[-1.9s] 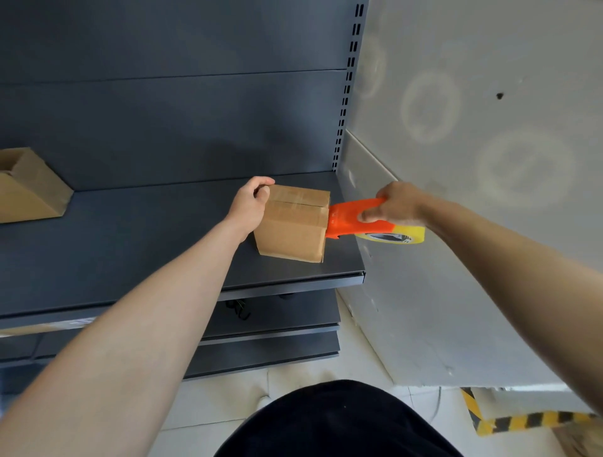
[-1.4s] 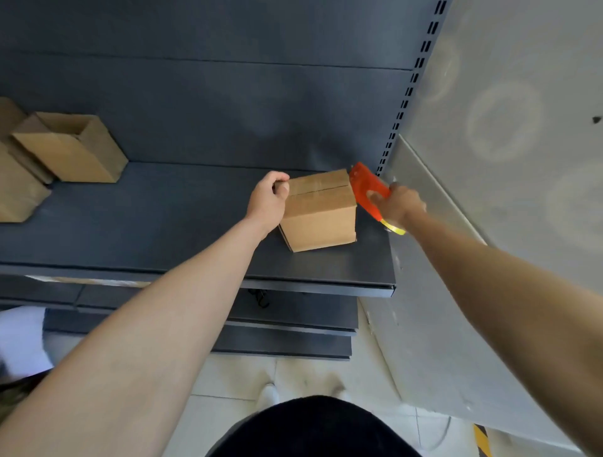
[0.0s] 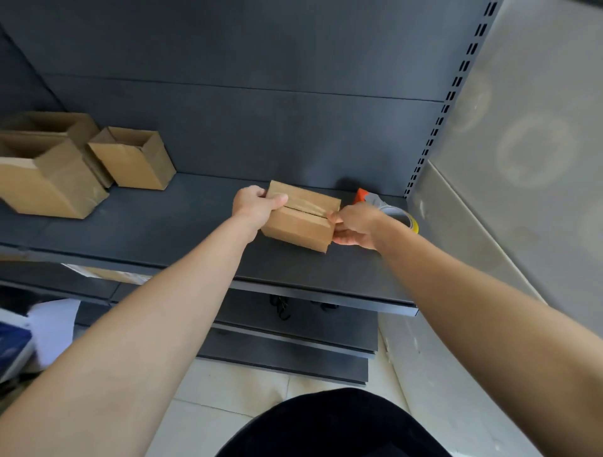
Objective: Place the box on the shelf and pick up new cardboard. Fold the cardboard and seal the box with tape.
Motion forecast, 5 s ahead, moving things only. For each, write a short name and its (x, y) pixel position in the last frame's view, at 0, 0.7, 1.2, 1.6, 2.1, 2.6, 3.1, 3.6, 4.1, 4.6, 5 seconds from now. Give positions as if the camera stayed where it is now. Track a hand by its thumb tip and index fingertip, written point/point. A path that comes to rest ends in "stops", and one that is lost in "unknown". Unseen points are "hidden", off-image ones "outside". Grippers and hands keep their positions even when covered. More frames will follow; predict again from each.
small brown cardboard box: (301, 216) (291, 222) (258, 185) (196, 176) (124, 186) (105, 183) (101, 189) stops
left hand: (285, 196)/(274, 196) (257, 239)/(254, 222) (213, 187)/(220, 185) (138, 168)/(153, 175) (61, 174)/(80, 184) (53, 178)/(59, 174) outside unknown
right hand: (326, 216)/(324, 219) (328, 232)/(317, 229) (289, 165)/(273, 186) (225, 154)/(210, 171) (129, 156)/(135, 175) (91, 168)/(113, 160) outside unknown

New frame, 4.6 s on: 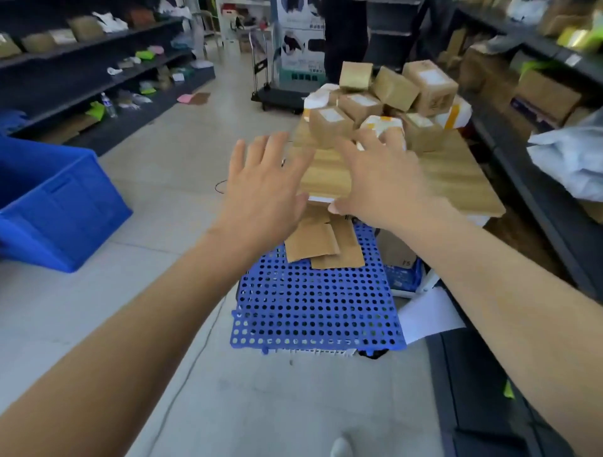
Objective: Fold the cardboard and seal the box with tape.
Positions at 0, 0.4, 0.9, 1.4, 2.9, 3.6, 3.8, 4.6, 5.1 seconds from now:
flattened brown cardboard box: (311, 237) (311, 237) (308, 239) (313, 234) (308, 217) (437, 153) (586, 232) hidden hidden
brown cardboard carton with flaps: (346, 247) (346, 247) (342, 244) (341, 249) (358, 236) (522, 207) outside hidden hidden
left hand: (298, 192)/(300, 148) (308, 233)/(301, 217) (299, 249)/(283, 253) (299, 251)/(297, 250) (299, 223)/(287, 224) (398, 161)/(387, 153) (514, 220)/(502, 212) unknown
right hand: (332, 203)/(336, 138) (331, 236)/(340, 211) (338, 252)/(354, 253) (350, 255)/(357, 256) (382, 229)/(376, 229) (575, 226)/(569, 218) outside unknown

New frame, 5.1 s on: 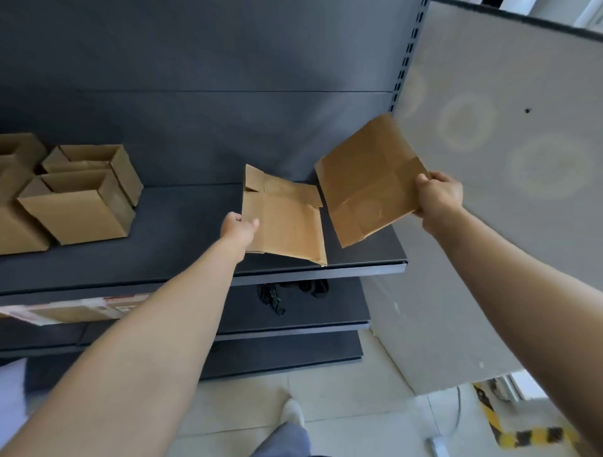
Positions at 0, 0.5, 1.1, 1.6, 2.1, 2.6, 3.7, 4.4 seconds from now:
flattened brown cardboard box: (283, 217) (279, 201) (315, 189) stops
brown cardboard carton with flaps: (370, 182) (338, 180) (334, 177) (361, 195) (357, 192) (350, 196) (352, 204) (360, 206)
left hand: (254, 220)/(245, 218) (247, 226)/(237, 231) (279, 186)/(269, 188) (327, 159)/(307, 167) (324, 158)/(310, 168) (320, 160)/(295, 167) (323, 168)/(305, 176) (328, 174)/(319, 182)
right hand: (421, 178)/(414, 173) (380, 171)/(378, 168) (365, 151)/(358, 150) (403, 166)/(392, 162) (404, 163)/(389, 161) (383, 172)/(376, 166) (377, 166)/(379, 163) (390, 156)/(376, 165)

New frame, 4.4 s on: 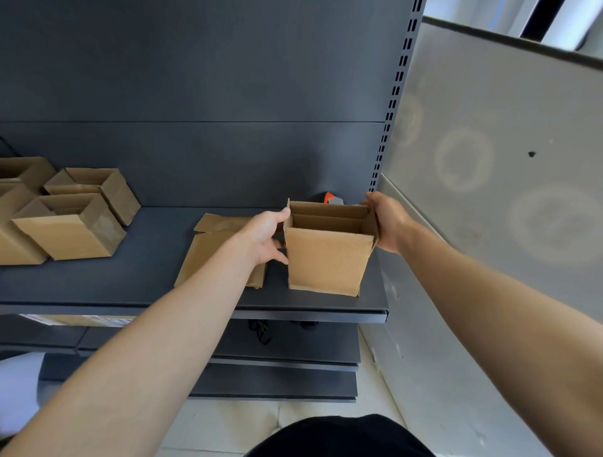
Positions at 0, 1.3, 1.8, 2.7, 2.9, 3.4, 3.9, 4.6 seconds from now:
left hand: (292, 213)/(289, 218) (297, 212)/(282, 221) (301, 214)/(287, 218) (307, 232)/(295, 207) (307, 232)/(305, 211) (302, 246)/(310, 227) (300, 243)/(302, 221) (315, 238)/(307, 226)
right hand: (365, 195)/(352, 203) (350, 202)/(349, 213) (348, 201)/(351, 212) (353, 197)/(364, 212) (353, 197)/(366, 211) (350, 207)/(360, 213) (366, 221)/(348, 218) (345, 242)/(349, 235)

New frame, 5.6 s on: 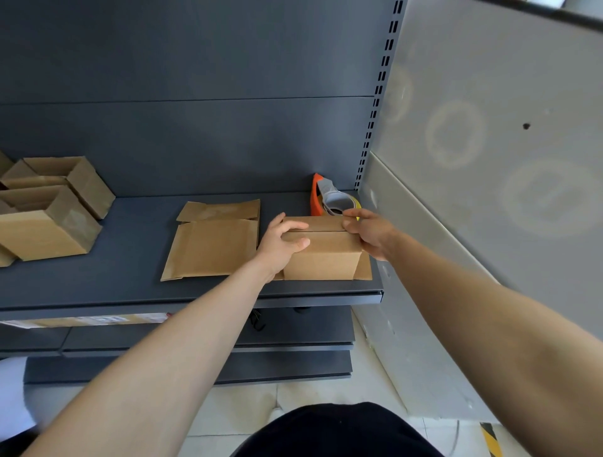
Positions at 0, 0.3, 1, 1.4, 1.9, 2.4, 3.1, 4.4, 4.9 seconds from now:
orange tape dispenser with yellow roll: (333, 198) (333, 198) (338, 167) (351, 163) (402, 149) (367, 180) (370, 199) (234, 211) (237, 207)
left hand: (308, 240)/(309, 223) (314, 233)/(310, 228) (313, 231)/(310, 228) (313, 232)/(308, 227) (311, 231)/(307, 227) (303, 195)/(310, 212) (285, 209)/(289, 216) (266, 223)/(264, 232) (281, 229)/(276, 248)
right hand: (341, 226)/(339, 216) (345, 230)/(337, 215) (303, 204)/(323, 207) (330, 195)/(327, 179) (355, 178)/(350, 194) (355, 182)/(348, 197) (362, 197)/(370, 207) (312, 203)/(335, 200) (313, 202)/(335, 199)

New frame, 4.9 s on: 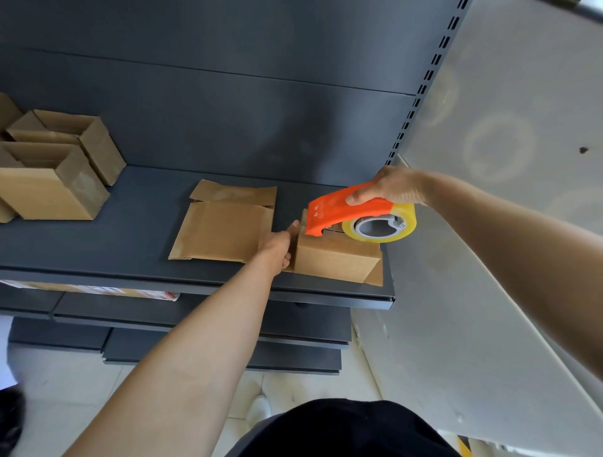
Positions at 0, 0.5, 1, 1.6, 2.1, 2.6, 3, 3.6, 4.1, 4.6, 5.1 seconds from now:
orange tape dispenser with yellow roll: (364, 212) (367, 211) (367, 211) (429, 224) (447, 234) (517, 249) (509, 267) (445, 264) (434, 230) (349, 201) (357, 202)
brown cardboard carton with flaps: (337, 252) (339, 251) (340, 250) (344, 247) (352, 252) (359, 254) (358, 253) (357, 251) (354, 245) (347, 245) (348, 246)
left hand: (298, 221)/(291, 241) (317, 220)/(323, 210) (315, 215)/(322, 213) (308, 216)/(325, 211) (312, 219)/(331, 211) (314, 230)/(340, 213) (316, 230)/(340, 211) (319, 223)/(338, 211) (315, 220)/(331, 208) (312, 221)/(324, 212) (316, 221)/(301, 212)
right hand: (343, 199)/(363, 198) (345, 196)/(363, 200) (343, 193)/(360, 201) (413, 203)/(428, 213) (439, 214)/(446, 233) (501, 228)/(514, 247) (479, 252)/(503, 257) (418, 252)/(442, 250) (426, 216)/(442, 226) (364, 212)/(358, 203) (364, 231)/(381, 240)

